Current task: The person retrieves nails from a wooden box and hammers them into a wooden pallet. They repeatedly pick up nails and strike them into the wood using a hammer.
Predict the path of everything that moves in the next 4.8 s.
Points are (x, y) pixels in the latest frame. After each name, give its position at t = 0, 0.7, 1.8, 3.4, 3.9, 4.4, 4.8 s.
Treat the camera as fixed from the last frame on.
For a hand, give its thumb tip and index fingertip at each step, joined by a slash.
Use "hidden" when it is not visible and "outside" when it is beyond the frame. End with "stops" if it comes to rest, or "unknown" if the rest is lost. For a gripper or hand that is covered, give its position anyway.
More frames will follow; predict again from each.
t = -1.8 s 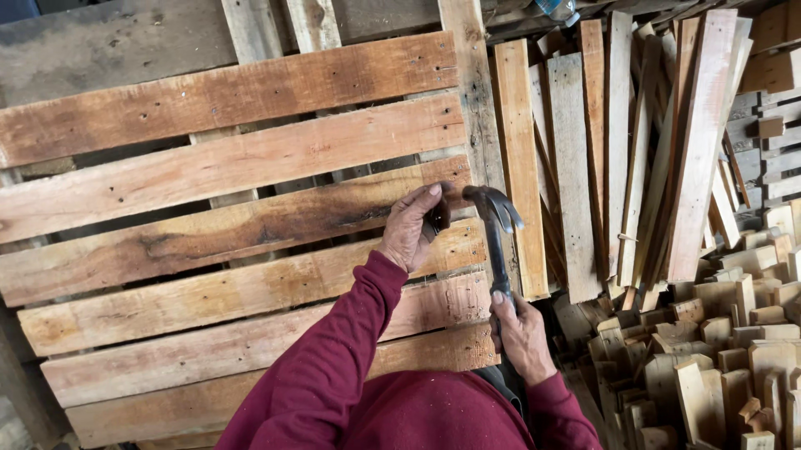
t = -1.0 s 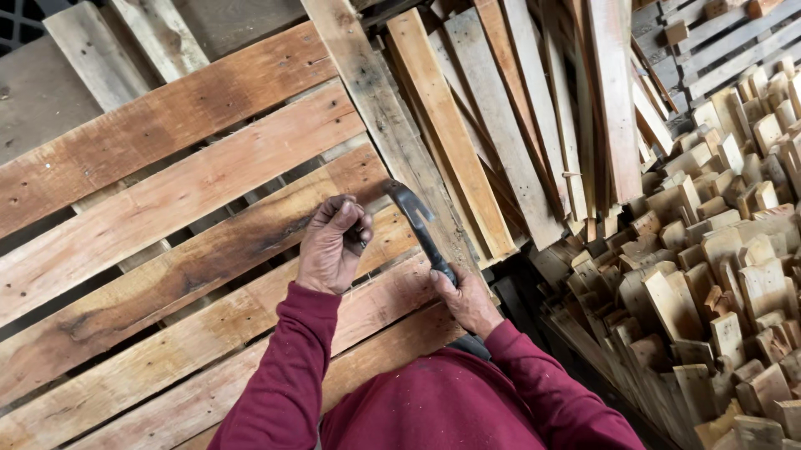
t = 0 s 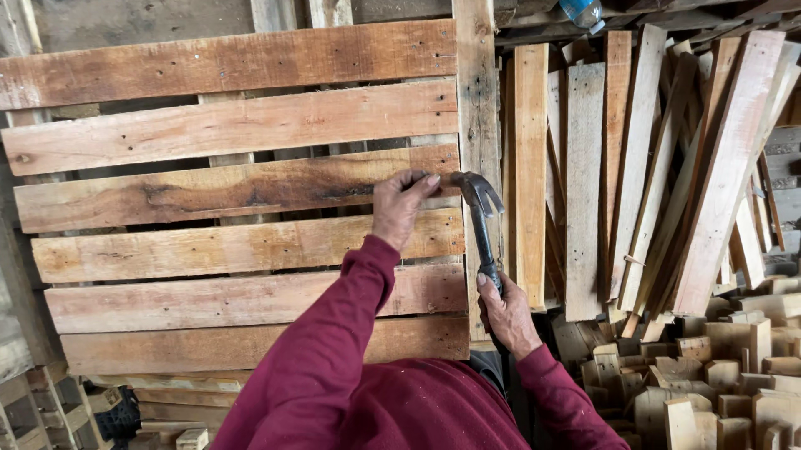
claw hammer with black grip: (484, 244) (502, 259) (708, 347) hidden hidden (413, 261) (413, 261)
bunch of dark nails: (411, 186) (430, 171) (391, 140) hidden hidden hidden hidden
pale salmon-pink wooden plank: (234, 127) (234, 127) (234, 127) (234, 127) (234, 127) (255, 122) (252, 132)
left hand: (434, 179)/(431, 183) (453, 190)/(454, 185) (398, 123)/(400, 124) (434, 83)/(425, 77) (378, 146)/(357, 80) (368, 153)/(351, 90) (367, 158)/(349, 94)
right hand: (482, 279)/(481, 289) (478, 302)/(473, 310) (639, 362)/(606, 337) (470, 249)/(485, 244) (459, 106)/(474, 105) (470, 122)/(476, 118) (470, 126)/(472, 125)

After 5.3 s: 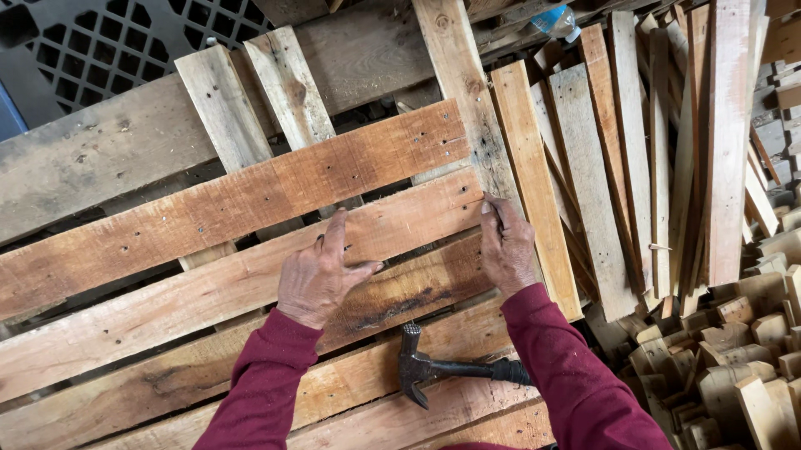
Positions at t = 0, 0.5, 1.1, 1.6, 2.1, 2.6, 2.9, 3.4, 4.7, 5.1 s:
claw hammer with black grip: (459, 369) (459, 369) (459, 369) (474, 373) (476, 365) (511, 336) (527, 274) (579, 249) outside (568, 219)
bunch of dark nails: hidden hidden (360, 314) (371, 385) (410, 363) (432, 213) (430, 170) (436, 168) (394, 174) (402, 172)
pale salmon-pink wooden plank: (234, 285) (234, 286) (222, 303) (220, 294) stops
left hand: (378, 270)/(337, 207) (379, 272)/(339, 210) (349, 288)/(365, 287) (362, 355)/(368, 352) (405, 327)/(415, 327) (445, 205)/(450, 196) (470, 174)/(464, 174) (469, 181)/(470, 174) (399, 155)/(403, 146) (412, 143)/(404, 119)
right hand: (485, 206)/(482, 200) (484, 206)/(482, 201) (484, 207)/(484, 198) (510, 431)/(514, 395) (529, 407)/(531, 373) (543, 395)/(541, 384) (538, 333)/(542, 333) (554, 326)/(553, 320) (781, 364)/(701, 321) (568, 299)/(559, 298)

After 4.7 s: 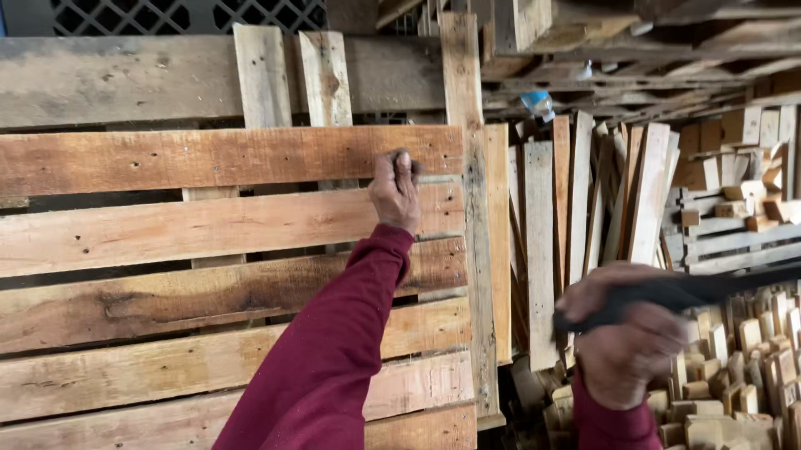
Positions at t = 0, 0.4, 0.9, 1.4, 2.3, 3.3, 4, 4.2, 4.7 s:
claw hammer with black grip: (701, 289) (516, 243) (495, 285) (519, 290) (726, 369) (533, 286) (236, 263) (207, 276) outside
bunch of dark nails: (398, 166) (404, 167) (410, 171) (428, 206) (393, 173) hidden outside outside outside
left hand: (407, 152)/(410, 147) (418, 147)/(416, 128) (440, 171)/(440, 171) (451, 218)/(455, 218) (402, 155)/(403, 151) (399, 148)/(395, 144) outside/(15, 256) outside outside
right hand: (633, 313)/(593, 288) (506, 298)/(499, 302) (488, 333)/(485, 340) (496, 337)/(492, 336) (689, 378)/(647, 344) (512, 329)/(506, 335) (271, 295)/(294, 304) (246, 317)/(260, 315) (27, 303)/(68, 295)

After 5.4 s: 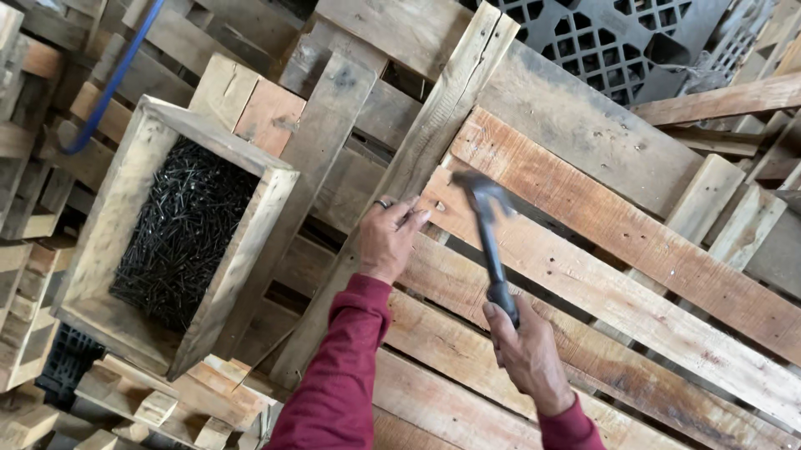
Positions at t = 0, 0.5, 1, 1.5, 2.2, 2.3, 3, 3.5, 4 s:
claw hammer with black grip: (492, 256) (504, 299) (460, 310) (469, 319) (779, 388) (800, 373) (505, 228) (511, 219) (502, 237)
bunch of dark nails: (388, 207) (386, 206) hidden hidden (391, 197) (391, 194) (368, 197) (384, 218) (398, 235)
left hand: (423, 212)/(413, 199) (423, 208)/(412, 205) (403, 216)/(394, 214) (406, 213)/(400, 212) (423, 193)/(416, 197) (424, 193)/(418, 196) (370, 174)/(361, 176) (369, 190)/(382, 183) (384, 206)/(395, 206)
right hand: (495, 310)/(497, 322) (501, 344)/(500, 349) (467, 362)/(479, 363) (479, 371)/(482, 368) (675, 354)/(655, 334) (761, 360)/(722, 326) (518, 273)/(517, 272) (517, 280)/(514, 291) (512, 297)/(518, 313)

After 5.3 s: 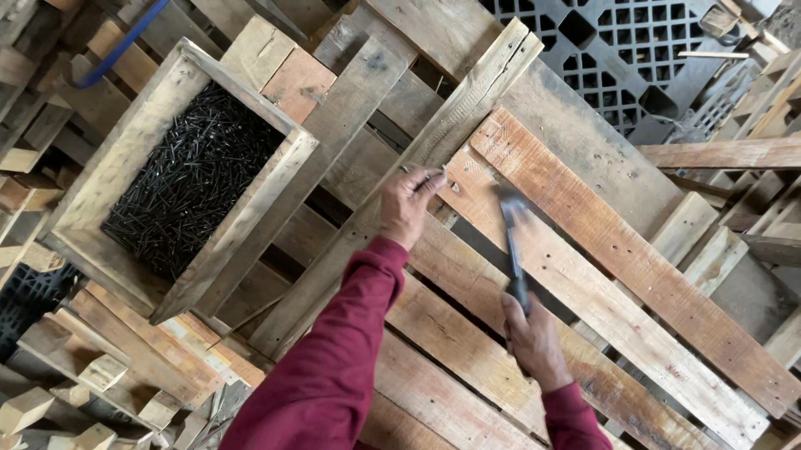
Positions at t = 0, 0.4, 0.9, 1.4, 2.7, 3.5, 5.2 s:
claw hammer with black grip: (514, 262) (520, 251) (549, 254) (496, 262) (512, 332) (500, 291) (457, 332)
bunch of dark nails: (413, 177) (420, 178) hidden hidden (387, 214) (374, 212) hidden
left hand: (444, 177)/(445, 175) (447, 185)/(450, 173) (395, 151)/(399, 162) (389, 154)/(387, 146) (417, 208)/(417, 198) (408, 217)/(406, 205) (391, 231)/(387, 226)
right hand: (522, 293)/(515, 309) (499, 292)/(496, 296) (495, 268)/(499, 282) (487, 270)/(485, 281) (491, 364)/(489, 362) (492, 348)/(487, 343) (452, 374)/(454, 383)

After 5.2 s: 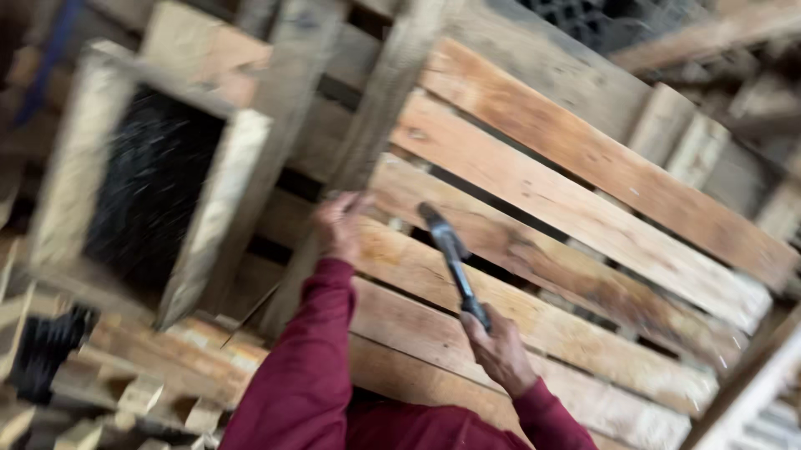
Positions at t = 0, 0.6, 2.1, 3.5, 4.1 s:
claw hammer with black grip: (459, 275) (475, 261) (450, 209) (462, 258) (489, 204)
bunch of dark nails: hidden (335, 194) (327, 210) (346, 196) (351, 200)
left hand: (368, 190)/(363, 185) (373, 184)/(367, 187) (311, 192)/(314, 184) (373, 184)/(370, 176) (361, 177)/(359, 163)
right hand: (462, 316)/(467, 324) (465, 289)/(468, 298) (456, 237)/(460, 250) (461, 289)/(465, 304) (483, 274)/(472, 273)

